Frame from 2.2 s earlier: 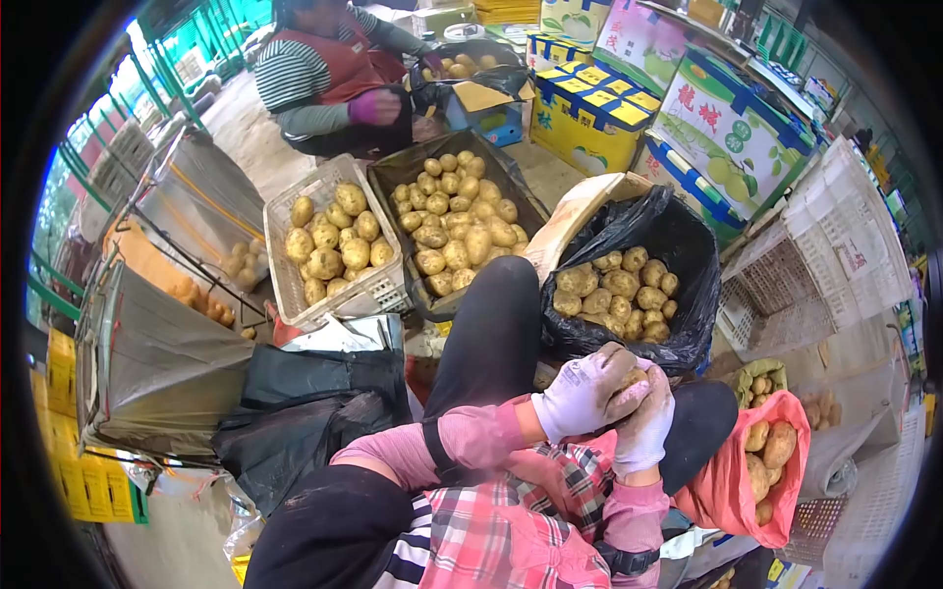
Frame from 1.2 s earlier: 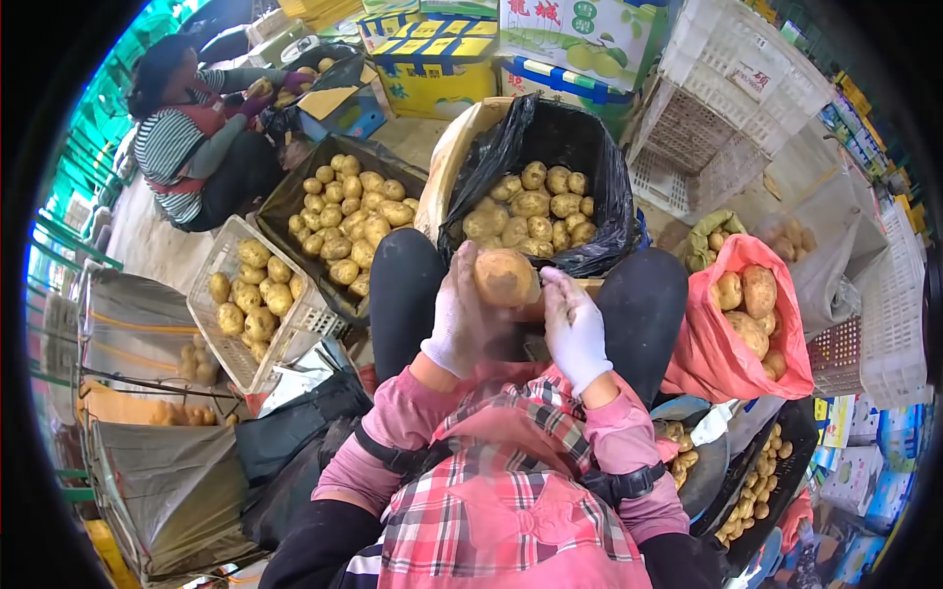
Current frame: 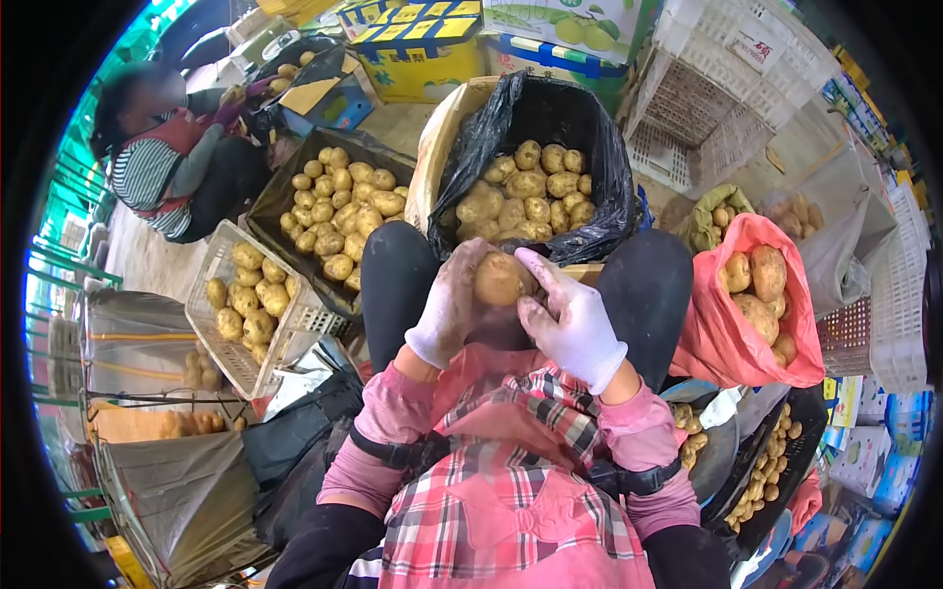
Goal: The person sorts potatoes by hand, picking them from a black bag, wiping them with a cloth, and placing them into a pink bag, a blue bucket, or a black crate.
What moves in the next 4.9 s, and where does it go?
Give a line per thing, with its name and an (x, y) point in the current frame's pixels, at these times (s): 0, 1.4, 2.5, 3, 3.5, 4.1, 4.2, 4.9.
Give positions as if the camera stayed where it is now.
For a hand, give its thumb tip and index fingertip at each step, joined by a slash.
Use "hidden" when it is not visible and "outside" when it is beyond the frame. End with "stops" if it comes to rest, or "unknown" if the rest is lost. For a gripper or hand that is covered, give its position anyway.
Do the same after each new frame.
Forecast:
small oval potato: (500, 278) (508, 311) (519, 291) (512, 304) (515, 290) (515, 289) (517, 298) (515, 287)
left hand: (478, 255)/(490, 261) (490, 272)/(518, 280) (505, 281)/(517, 259) (489, 271)/(517, 272) (478, 265)/(510, 252) (514, 280)/(514, 254) (498, 269)/(508, 255) (526, 309)/(522, 253)
right hand: (526, 302)/(528, 249) (534, 329)/(533, 281) (528, 304)/(530, 272) (540, 300)/(532, 285) (524, 304)/(530, 269) (519, 319)/(527, 265) (515, 322)/(526, 267) (519, 320)/(545, 251)

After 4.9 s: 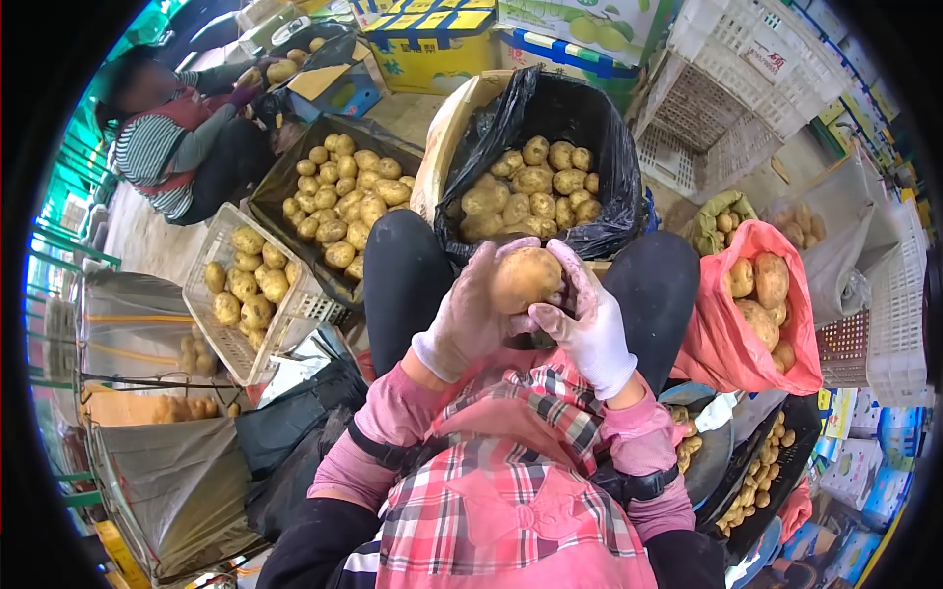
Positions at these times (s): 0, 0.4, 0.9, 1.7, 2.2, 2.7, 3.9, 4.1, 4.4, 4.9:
small oval potato: (526, 280) (536, 288) (481, 265) (546, 258) (527, 296) (511, 263) (313, 176) hidden hidden hidden
brown wiping cloth: hidden hidden hidden (715, 419) (547, 284) (559, 263) (646, 179) (671, 112) (653, 126) (677, 122)
left hand: (536, 302)/(533, 246) (528, 297)/(534, 270) (467, 244)/(503, 248) (514, 221)/(559, 229) (515, 256)/(550, 240) (486, 243)/(529, 242) (305, 178)/(348, 162) (467, 140)/(484, 147) (508, 217)/(502, 213) (495, 230)/(492, 215)
right hand: (531, 313)/(556, 246) (558, 256)/(557, 243) (741, 409)/(743, 403) (729, 432)/(731, 413) (535, 284)/(548, 242) (540, 274)/(560, 211) (652, 151)/(660, 133) (672, 95)/(678, 82) (641, 112)/(653, 103) (664, 105)/(673, 99)

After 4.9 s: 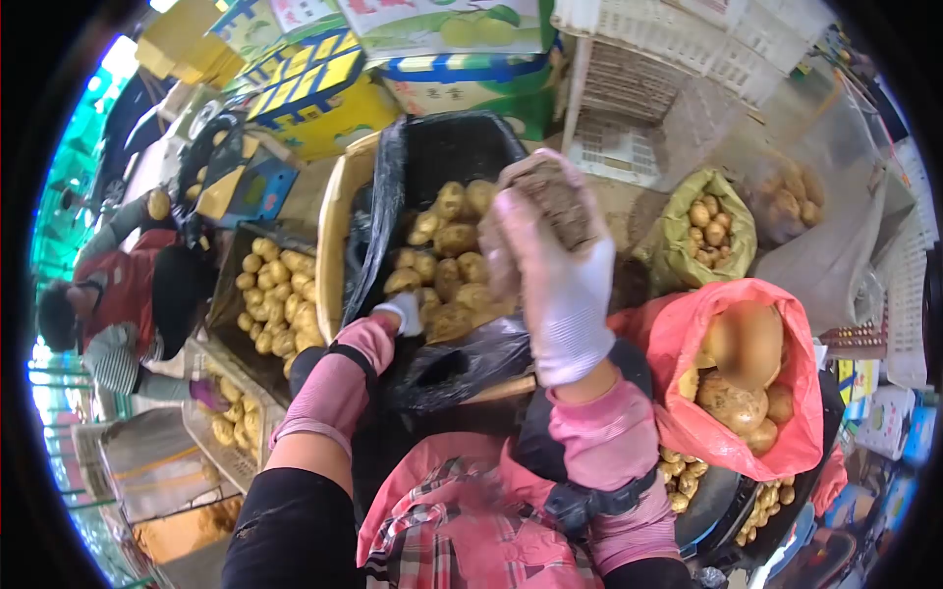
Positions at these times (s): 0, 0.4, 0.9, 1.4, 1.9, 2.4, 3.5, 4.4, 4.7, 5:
brown wiping cloth: (539, 214) (464, 279) (372, 466) (408, 510) (422, 493) (414, 500) (443, 486) (406, 521) (427, 514) (417, 510)
large oblong yellow potato: hidden (342, 363) (377, 506) (351, 520) (379, 510) (373, 507) (404, 552) (377, 518) (380, 509) (361, 512)
left hand: (423, 320)/(418, 300) (294, 364)/(341, 300) (340, 483)/(366, 441) (330, 529)/(354, 485) (323, 490)/(383, 480) (331, 497)/(382, 481) (384, 565)/(412, 511) (406, 531)/(377, 501) (380, 502)/(334, 476) (331, 516)/(359, 481)
right hand: (501, 199)/(530, 159) (425, 298)/(449, 215) (340, 470)/(332, 435) (376, 504)/(368, 465) (389, 489)/(395, 453) (379, 496)/(383, 459) (425, 481)/(427, 430) (369, 511)/(363, 459) (397, 505)/(389, 442) (388, 511)/(395, 468)

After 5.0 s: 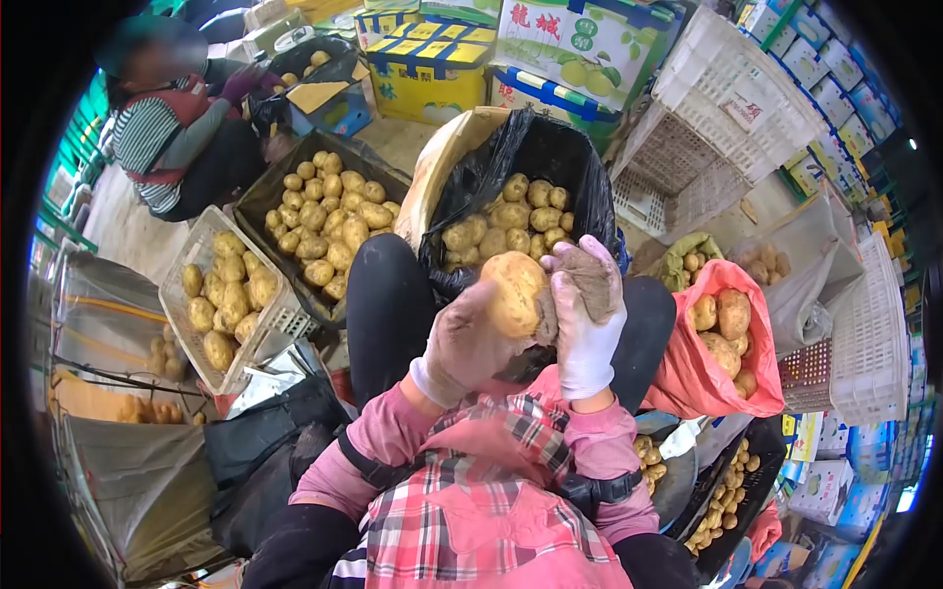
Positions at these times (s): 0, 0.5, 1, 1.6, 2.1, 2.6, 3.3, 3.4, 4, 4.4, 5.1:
brown wiping cloth: (581, 284) (581, 277) (580, 253) (608, 187) (611, 193) (612, 194) (520, 274) (516, 279) (501, 363) (501, 374) (519, 351)
large oblong yellow potato: (514, 293) (519, 316) (413, 273) hidden hidden hidden hidden hidden hidden hidden hidden
large speckled yellow potato: hidden hidden hidden hidden hidden (494, 225) (424, 265) (418, 271) (466, 318) (479, 327) (508, 293)
left hand: (484, 291)/(523, 266) (529, 335)/(518, 282) (374, 245)/(422, 247) (440, 128)/(451, 134) (491, 242)/(486, 244) (510, 205)/(504, 210) (372, 246)/(422, 228) (374, 259)/(414, 238) (437, 313)/(451, 283) (459, 301)/(475, 288) (455, 286)/(475, 279)
right hand: (555, 283)/(577, 246) (576, 250)/(574, 231) (570, 228)/(577, 212) (629, 167)/(615, 154) (626, 171)/(614, 167) (636, 174)/(621, 163) (509, 273)/(520, 235) (498, 280)/(505, 244) (485, 323)/(465, 319) (495, 330)/(471, 324) (503, 322)/(528, 265)

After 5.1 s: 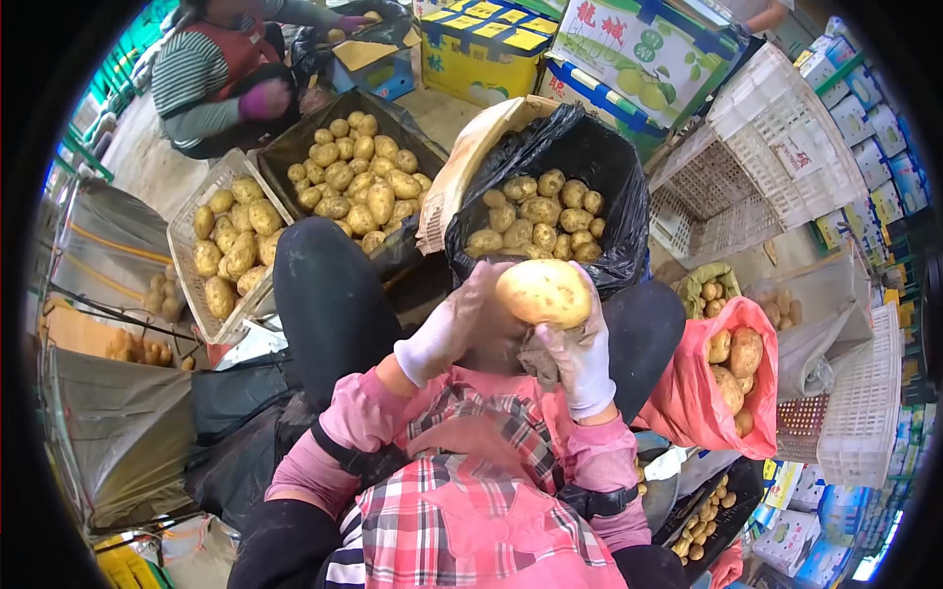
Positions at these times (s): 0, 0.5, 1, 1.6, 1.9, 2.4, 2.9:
brown wiping cloth: (545, 355) (541, 358) (522, 373) (499, 398) (473, 364) (450, 314) (429, 317)
large speckled yellow potato: (542, 293) (526, 292) (516, 305) (476, 334) (466, 329) (421, 296) (398, 267)
left hand: (489, 275)/(508, 271) (529, 315)/(508, 243) (509, 295)/(507, 256) (434, 315)/(471, 281) (443, 311)/(475, 298) (391, 276)/(415, 266) (361, 241)/(399, 231)
right hand: (535, 323)/(568, 268) (519, 335)/(564, 267) (507, 356)/(556, 280) (480, 391)/(523, 313) (466, 362)/(469, 321) (434, 365)/(410, 353) (418, 311)/(429, 265)

